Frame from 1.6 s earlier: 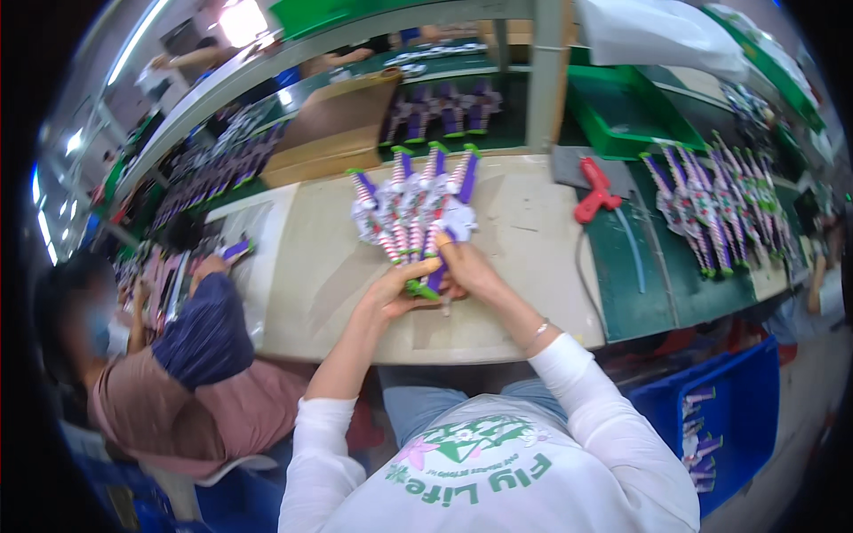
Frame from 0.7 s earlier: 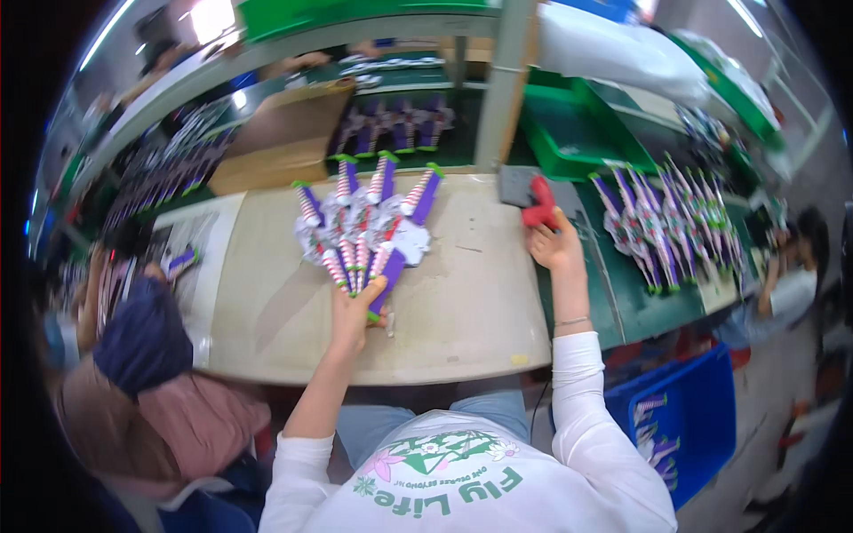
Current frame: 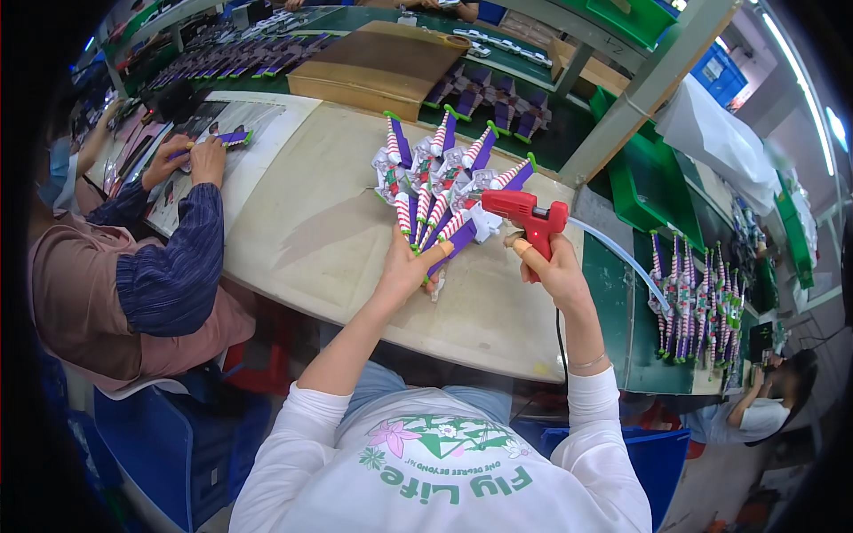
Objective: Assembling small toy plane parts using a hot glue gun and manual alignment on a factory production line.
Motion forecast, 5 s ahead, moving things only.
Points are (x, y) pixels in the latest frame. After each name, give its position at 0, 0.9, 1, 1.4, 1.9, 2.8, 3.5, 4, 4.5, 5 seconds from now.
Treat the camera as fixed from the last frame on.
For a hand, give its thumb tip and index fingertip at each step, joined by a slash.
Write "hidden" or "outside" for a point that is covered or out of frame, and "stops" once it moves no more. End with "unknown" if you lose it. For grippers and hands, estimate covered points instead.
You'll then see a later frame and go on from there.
red hot glue gun: (530, 219) (529, 200) (534, 193) (533, 194) (526, 196) (490, 186) (501, 163) (503, 161) (471, 166) (465, 164)
right hand: (517, 245)/(516, 231) (516, 224)/(520, 214) (520, 219)/(525, 209) (520, 218)/(526, 209) (516, 222)/(529, 217) (486, 215)/(492, 204) (491, 187)/(501, 186) (491, 190)/(505, 173) (469, 197)/(480, 189) (462, 196)/(473, 185)

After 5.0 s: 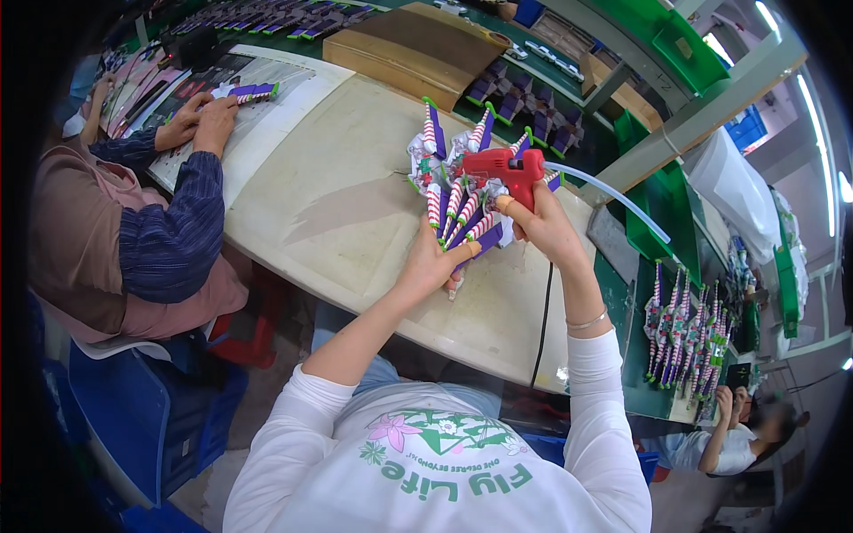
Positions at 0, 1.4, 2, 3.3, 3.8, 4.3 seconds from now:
bunch of purple and white toy wings: (460, 191) (462, 184) (463, 200) (454, 186) (462, 180) (483, 185)
red hot glue gun: (509, 168) (497, 155) (471, 173) (457, 144) (541, 175) (611, 265)
right hand: (499, 199)/(508, 189) (495, 178)/(511, 159) (474, 204)/(489, 202) (452, 172)/(471, 150) (538, 180)/(505, 192) (587, 259)/(595, 269)

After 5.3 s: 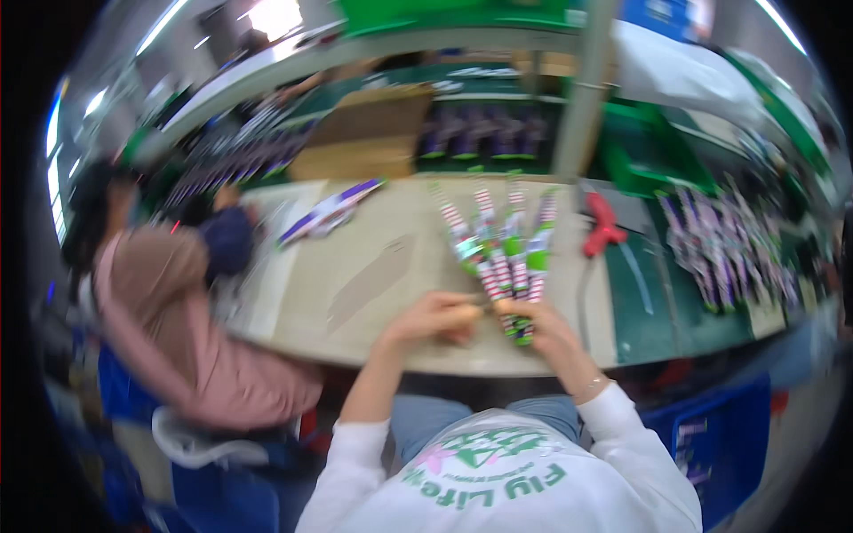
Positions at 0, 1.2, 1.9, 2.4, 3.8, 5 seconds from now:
bunch of purple and white toy wings: (504, 253) (664, 233) (657, 230) stops
red hot glue gun: (602, 227) (602, 227) (602, 227) (602, 227) (585, 206) (500, 254)
purple and white toy wing: (329, 213) (354, 224) (521, 210) (544, 242) (464, 267) (446, 274)
left hand: (461, 305)/(463, 298) (370, 214)/(375, 222) (513, 260)/(512, 268) (528, 281)/(521, 288) (472, 308)/(471, 314) (474, 308)/(470, 316)
right hand: (494, 308)/(494, 291) (652, 280)/(686, 269) (652, 272)/(684, 273) (668, 269)/(705, 268) (595, 201)/(578, 204) (513, 286)/(506, 270)

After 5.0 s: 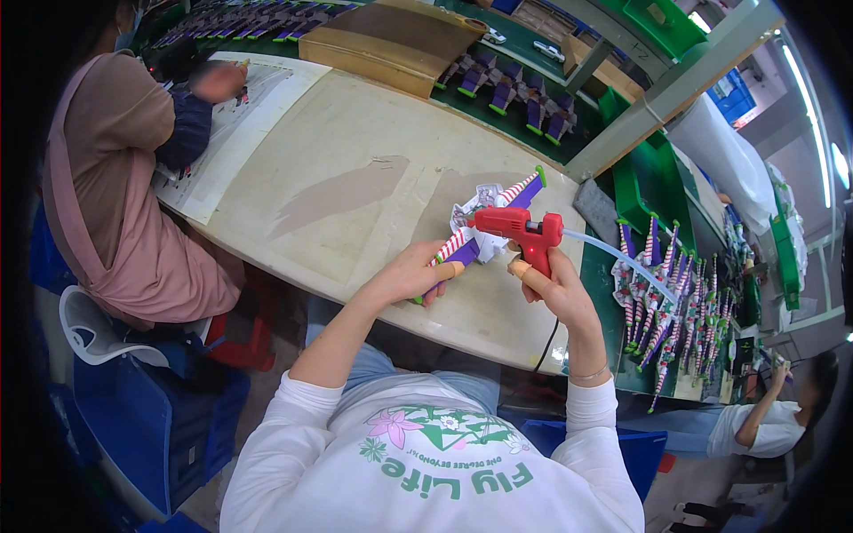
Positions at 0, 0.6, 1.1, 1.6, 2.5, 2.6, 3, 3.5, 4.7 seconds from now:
red hot glue gun: (525, 231) (544, 216) (541, 215) (529, 219) (599, 242) stops
purple and white toy wing: (480, 227) (480, 226) (479, 225) (479, 225) (486, 205) (507, 202) (679, 276) (683, 302) (681, 309)
left hand: (461, 268)/(450, 273) (461, 267)/(449, 274) (461, 267)/(449, 274) (460, 267)/(450, 274) (450, 239)/(469, 260) (465, 257)/(491, 258) (551, 279)/(557, 256) (485, 220)/(484, 219) (479, 222)/(483, 215)
right hand: (517, 267)/(513, 247) (530, 249)/(532, 231) (528, 246)/(530, 231) (518, 248)/(529, 235) (533, 254)/(562, 259) (491, 269)/(521, 259) (640, 301)/(657, 312) (671, 308)/(689, 316) (669, 399)/(669, 396)

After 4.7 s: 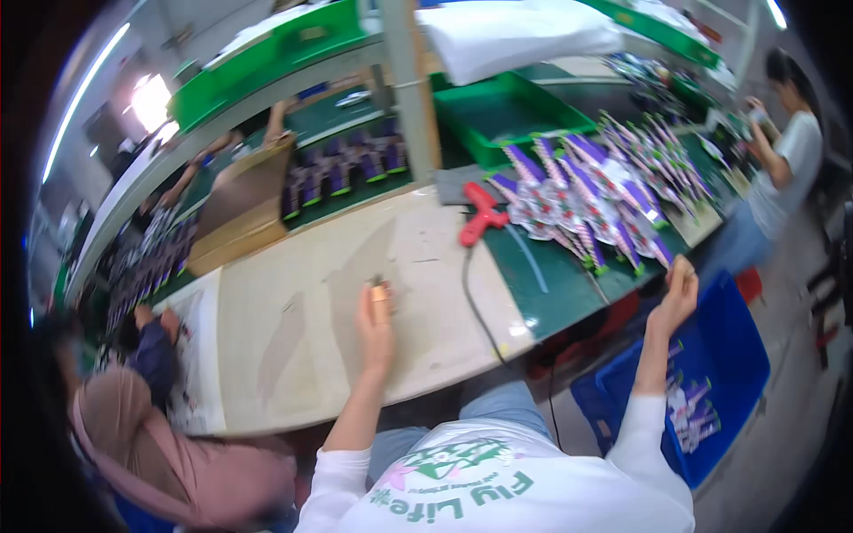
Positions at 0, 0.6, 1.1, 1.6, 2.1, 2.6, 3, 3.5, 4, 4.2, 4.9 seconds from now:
purple and white toy wing: (392, 147) (392, 147) (392, 147) (401, 140) (384, 139) (384, 151) (384, 153) (384, 154) (378, 143) (347, 147) (366, 162)
tangled bunch of purple toy wings: (336, 167) (336, 167) (336, 167) (336, 167) (332, 174) (324, 174) (329, 178) (336, 180) (336, 174) (315, 176) (335, 182)
left hand: (370, 295)/(375, 284) (364, 294)/(383, 282) (320, 209)/(300, 207) (311, 209)/(290, 214) (300, 207)/(287, 215) (283, 213)/(271, 222) (284, 215)/(273, 223) (282, 236)/(273, 241) (309, 217)/(302, 218) (294, 216)/(285, 216) (307, 217)/(294, 199)
right hand: (677, 263)/(677, 259) (383, 363)/(373, 343) (381, 177)/(416, 164) (386, 145)/(400, 156) (376, 167)/(396, 164) (356, 166)/(361, 172) (350, 176)/(356, 176) (343, 179)/(350, 177) (348, 192)/(353, 191) (330, 198)/(338, 194) (355, 224)/(363, 216)

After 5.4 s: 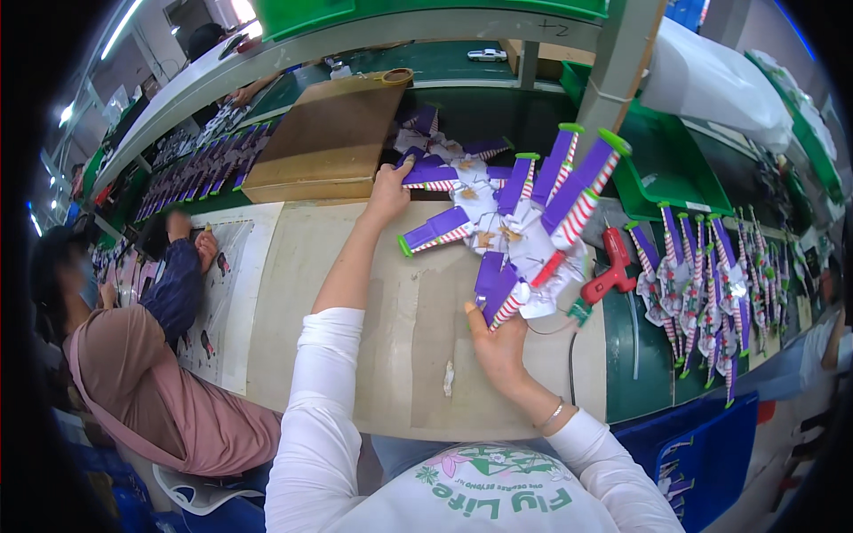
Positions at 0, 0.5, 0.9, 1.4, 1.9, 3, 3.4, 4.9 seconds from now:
purple and white toy wing: (549, 253) (523, 354) (484, 335) (481, 363) (471, 371) (315, 330) (317, 334) (309, 352)
tangled bunch of purple toy wings: (473, 200) (466, 247) (478, 244) (466, 256) stops
left hand: (400, 188)/(411, 157) (406, 234)/(427, 205) (420, 276)/(422, 216) (419, 370)/(407, 327) (394, 380)/(349, 360) (337, 398)/(312, 392) (295, 346)/(269, 334) (349, 390)/(327, 381)
right hand: (470, 305)/(481, 309) (425, 395)/(426, 392) (385, 334)/(360, 333) (359, 416)/(352, 402) (518, 410)/(522, 371) (381, 330)/(344, 300) (378, 316)/(337, 301) (338, 372)/(321, 337)

